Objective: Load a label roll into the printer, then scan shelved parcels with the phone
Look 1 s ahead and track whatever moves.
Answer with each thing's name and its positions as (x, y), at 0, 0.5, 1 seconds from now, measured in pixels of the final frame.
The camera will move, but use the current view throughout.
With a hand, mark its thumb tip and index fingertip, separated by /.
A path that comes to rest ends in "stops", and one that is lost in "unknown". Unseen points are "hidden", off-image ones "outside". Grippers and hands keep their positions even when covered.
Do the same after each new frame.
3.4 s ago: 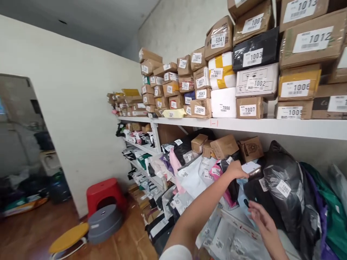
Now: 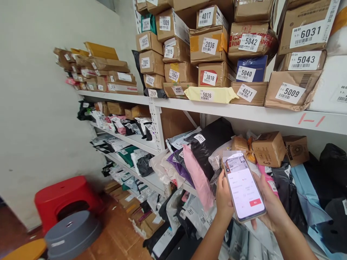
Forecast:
smartphone: (243, 186) (247, 188) (258, 194)
small cardboard box with white shipping label: hidden (226, 168) (234, 169)
right hand: (256, 174)/(240, 168) (253, 194)/(250, 171) (261, 215)/(263, 180)

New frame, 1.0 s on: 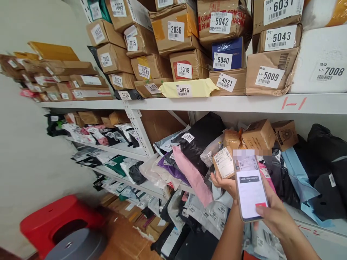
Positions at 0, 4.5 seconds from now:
smartphone: (250, 186) (343, 230)
small cardboard box with white shipping label: (224, 164) (274, 195)
left hand: (238, 171)/(217, 172) (288, 213)/(267, 215)
right hand: (252, 207)/(255, 170) outside/(333, 216)

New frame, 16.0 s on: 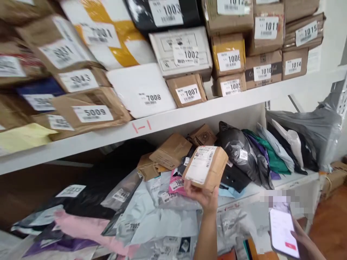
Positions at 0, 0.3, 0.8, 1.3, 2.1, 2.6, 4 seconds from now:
smartphone: hidden (268, 221) (263, 228) (262, 228) (265, 231) (263, 231) (270, 221)
small cardboard box with white shipping label: (205, 168) (224, 177) (225, 181) stops
left hand: (211, 184)/(191, 177) (229, 190)/(220, 191) (230, 193)/(222, 198) stops

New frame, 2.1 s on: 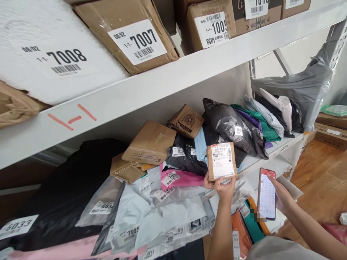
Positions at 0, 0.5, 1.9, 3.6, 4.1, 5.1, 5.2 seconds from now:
smartphone: (267, 194) (265, 194) (270, 185) (272, 182) (273, 188) stops
right hand: (263, 175)/(266, 184) (266, 182)/(264, 181) (274, 196)/(269, 175) (274, 192)/(274, 173) (277, 174)/(272, 177) (272, 176)/(269, 173) (272, 176)/(269, 174)

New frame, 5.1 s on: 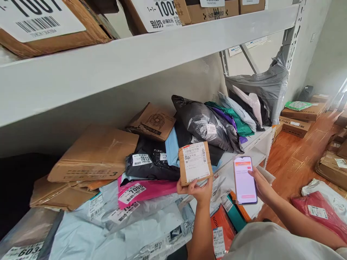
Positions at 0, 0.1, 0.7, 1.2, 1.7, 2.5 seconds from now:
smartphone: (245, 181) (245, 181) (246, 182) (247, 185) (245, 189) (246, 188)
right hand: (245, 171)/(244, 168) (245, 171)/(244, 169) (245, 174)/(245, 171) (245, 168)/(246, 174) (248, 171)/(242, 177) (244, 175)/(243, 177)

